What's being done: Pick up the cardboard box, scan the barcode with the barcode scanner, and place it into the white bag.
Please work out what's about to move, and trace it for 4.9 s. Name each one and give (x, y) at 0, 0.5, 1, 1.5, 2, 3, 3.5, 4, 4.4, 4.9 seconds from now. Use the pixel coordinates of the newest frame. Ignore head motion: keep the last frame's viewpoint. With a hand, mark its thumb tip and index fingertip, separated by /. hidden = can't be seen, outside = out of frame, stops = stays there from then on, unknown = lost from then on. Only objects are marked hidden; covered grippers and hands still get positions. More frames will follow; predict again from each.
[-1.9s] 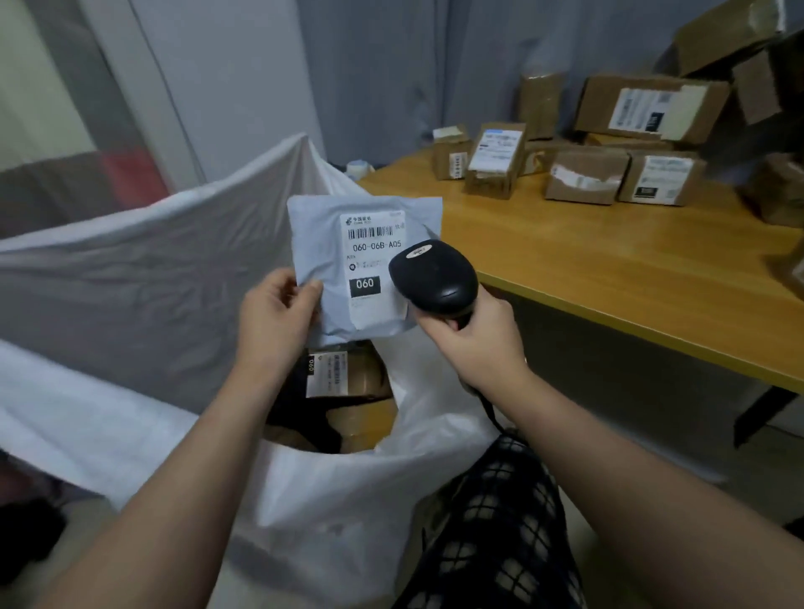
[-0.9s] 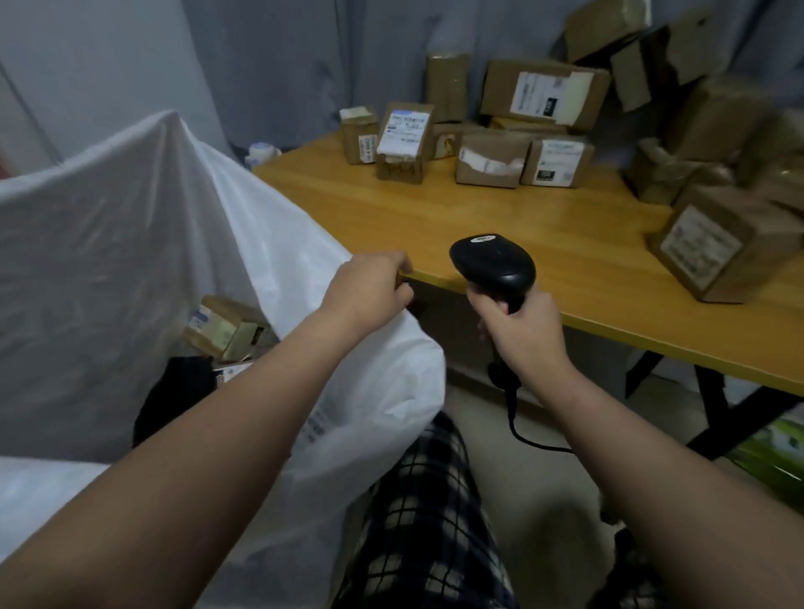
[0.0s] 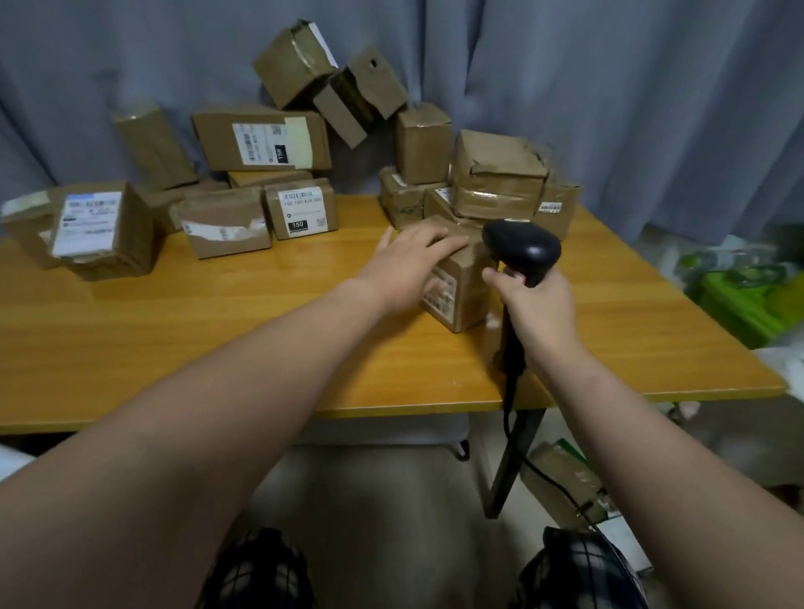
black barcode scanner: (523, 251) (480, 245) (423, 286) (438, 290) (426, 306) (356, 380) (366, 386) (364, 405) (357, 401) (158, 428)
cardboard box with red stamp: (455, 276) (418, 283) (329, 306) (310, 276) (327, 324) (287, 325) (284, 322) (286, 322) (284, 324) (14, 419)
left hand: (444, 280)/(464, 229) (388, 299)/(407, 244) (302, 327)/(267, 293) (327, 336)/(267, 281) (324, 349)/(255, 240) (274, 350)/(250, 334) (273, 351)/(252, 337) (272, 351)/(250, 337) (276, 357)/(245, 336) (6, 502)/outside
right hand: (483, 269)/(498, 258) (442, 278)/(456, 254) (382, 303)/(400, 293) (375, 322)/(393, 303) (369, 339)/(389, 315) (331, 416)/(347, 445) (341, 421)/(349, 437) (338, 439)/(345, 461) (332, 434)/(339, 458) (123, 488)/(121, 475)

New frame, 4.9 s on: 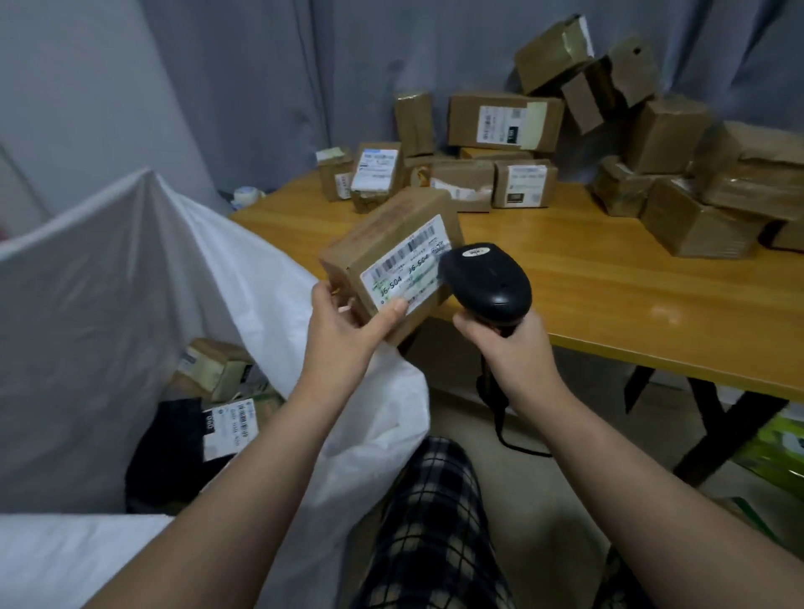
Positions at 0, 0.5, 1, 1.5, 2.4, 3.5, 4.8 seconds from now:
black barcode scanner: (487, 285) (361, 351) (407, 280) (422, 276) (464, 250) (485, 167) (673, 266)
cardboard box with red stamp: (393, 261) (180, 333) (244, 325) (277, 369) hidden hidden hidden
cardboard box with blue-topped label: (378, 173) (378, 173) (378, 173) (378, 173) (378, 173) (401, 184) (562, 250)
large white woven bag: (188, 389) (104, 430) (95, 449) (130, 437) (296, 325) stops
left hand: (398, 302)/(352, 276) (198, 350)/(126, 336) (266, 343)/(210, 330) (290, 395)/(246, 365) (376, 281)/(349, 247) (423, 212)/(380, 171) (569, 279)/(525, 262)
right hand: (452, 319)/(461, 307) (342, 395)/(355, 368) (372, 331)/(374, 317) (401, 331)/(404, 315) (444, 285)/(453, 261) (465, 182)/(472, 185) (646, 283)/(654, 321)

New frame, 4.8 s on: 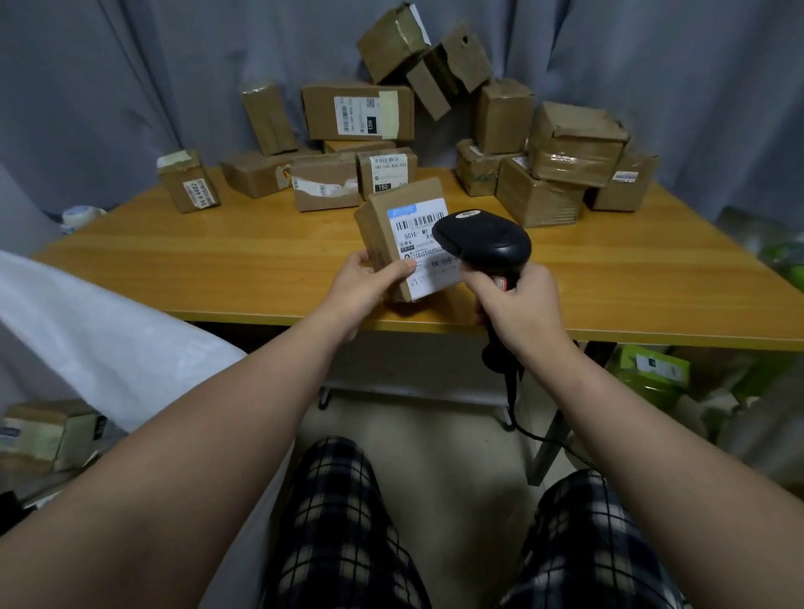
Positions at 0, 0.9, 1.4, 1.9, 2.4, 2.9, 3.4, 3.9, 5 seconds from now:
black barcode scanner: (485, 244) (484, 283) (423, 273) (179, 309) (131, 396) (294, 285) (603, 206) (697, 93) (554, 174)
cardboard box with blue-topped label: (408, 239) (404, 238) (353, 237) (19, 363) (89, 516) hidden hidden hidden hidden
worn cardboard box labelled 15H: (577, 144) (577, 144) (577, 144) (577, 144) (577, 144) (577, 144) (577, 144) (563, 162) (457, 204)
taped cardboard box labelled 150: (538, 193) (538, 193) (538, 193) (538, 193) (538, 193) (538, 193) (538, 193) (538, 193) (471, 256)
tall cardboard box labelled 502: (624, 181) (624, 181) (624, 181) (624, 181) (624, 181) (624, 181) (624, 181) (624, 181) (529, 242)
left hand: (414, 267)/(379, 255) (412, 267)/(381, 252) (366, 276)/(324, 255) (35, 418)/outside (78, 534)/(15, 475) (242, 347)/(208, 305) (493, 239)/(467, 220) (574, 82)/(534, 128) (435, 161)/(438, 185)
right hand: (462, 264)/(483, 296) (460, 308)/(477, 338) (397, 300)/(409, 317) (151, 352)/(188, 361) (129, 427)/(167, 412) (277, 316)/(306, 339) (569, 220)/(574, 220) (663, 72)/(668, 104) (522, 177)/(528, 186)

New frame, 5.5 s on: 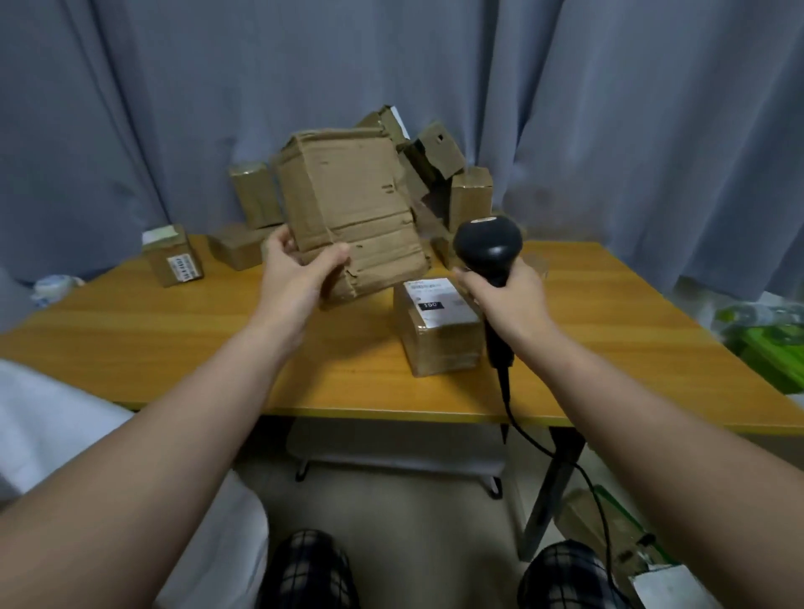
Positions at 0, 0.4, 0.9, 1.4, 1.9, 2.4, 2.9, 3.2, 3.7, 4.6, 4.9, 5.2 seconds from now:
black barcode scanner: (487, 249) (397, 324) (421, 330) (392, 361) (426, 312) (404, 354) (416, 361) (419, 367) (410, 361) outside (60, 527) (254, 398)
worn cardboard box labelled 15H: (352, 213) (339, 305) (354, 331) (353, 330) (352, 315) (344, 312) (341, 310) (341, 310) (343, 308) outside outside outside
left hand: (347, 245)/(309, 230) (321, 359)/(300, 290) (325, 320)/(318, 292) (344, 355)/(305, 298) (325, 352)/(280, 315) (342, 369)/(283, 320) (340, 361)/(280, 317) (339, 363)/(282, 318) (334, 365)/(267, 318) outside outside (181, 437)/(163, 402)
right hand: (454, 272)/(469, 266) (368, 349)/(393, 327) (388, 357)/(407, 330) (355, 384)/(379, 355) (392, 334)/(404, 320) (388, 386)/(400, 378) (394, 387)/(413, 397) (398, 399)/(408, 395) (387, 395)/(397, 400) outside (53, 571)/(76, 562) (237, 441)/(256, 437)

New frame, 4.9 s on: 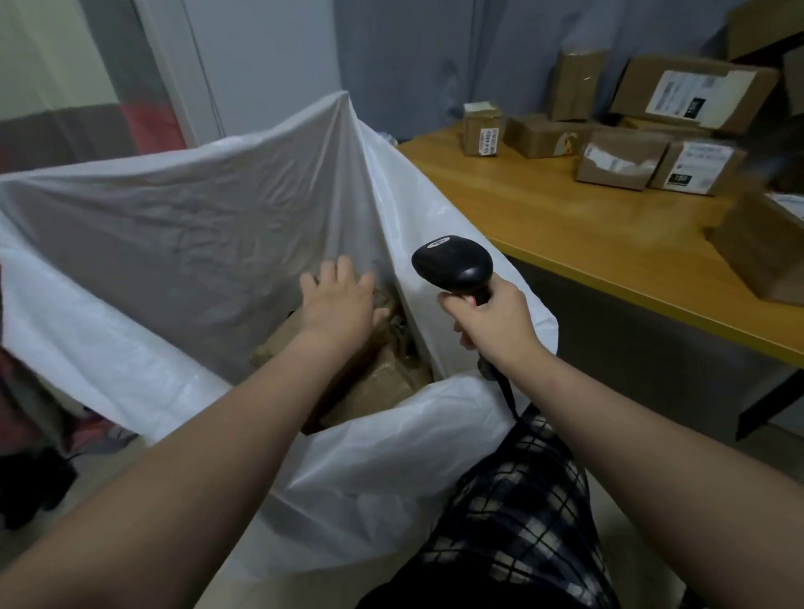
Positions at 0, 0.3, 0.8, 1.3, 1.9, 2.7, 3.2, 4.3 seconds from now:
black barcode scanner: (454, 266) (610, 235) outside outside outside outside outside (481, 220)
taped cardboard box labelled 150: (766, 244) (766, 244) (766, 244) (762, 265) (717, 252) (713, 231) (716, 227) (407, 207)
left hand: (388, 305)/(364, 275) (531, 246)/(520, 217) outside outside/(715, 219) (755, 238)/(706, 218) (734, 283)/(675, 182) (729, 280)/(670, 183) (417, 268)/(347, 180)
right hand: (443, 292)/(453, 295) (582, 264)/(591, 271) outside outside outside outside outside (459, 245)/(462, 246)

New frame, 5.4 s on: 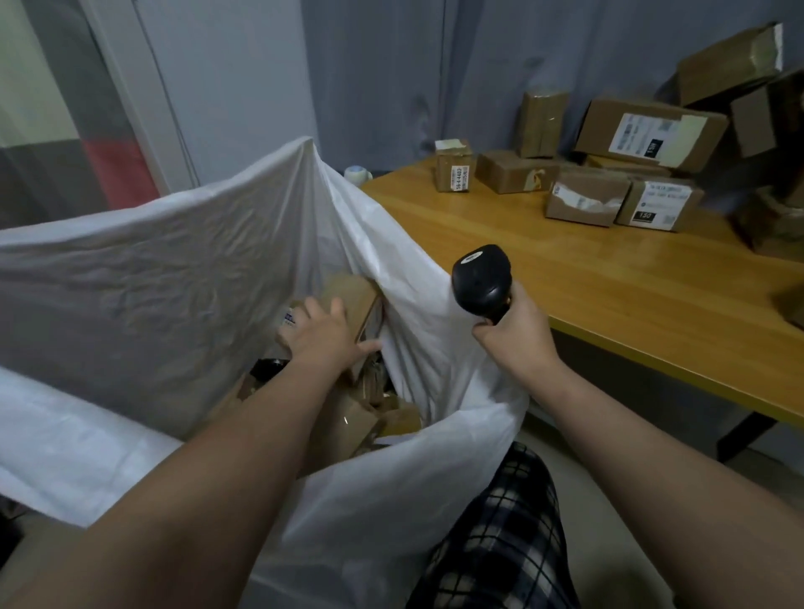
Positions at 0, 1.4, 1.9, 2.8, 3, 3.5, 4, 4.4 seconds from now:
black barcode scanner: (482, 281) outside outside outside outside outside outside (577, 284)
taped cardboard box labelled 150: (349, 314) hidden hidden (305, 335) stops
tall cardboard box labelled 502: hidden outside outside (739, 268) (738, 269) (736, 268) (761, 262) (420, 242)
large white woven bag: (264, 364) hidden hidden (492, 317) stops
left hand: (381, 336)/(334, 302) outside outside/(777, 223) (723, 340)/(664, 256) (724, 340)/(665, 255) (720, 337)/(663, 256) (753, 343)/(673, 244) (454, 320)/(367, 262)
right hand: (478, 324)/(483, 286) outside outside outside outside outside outside (535, 309)/(541, 308)

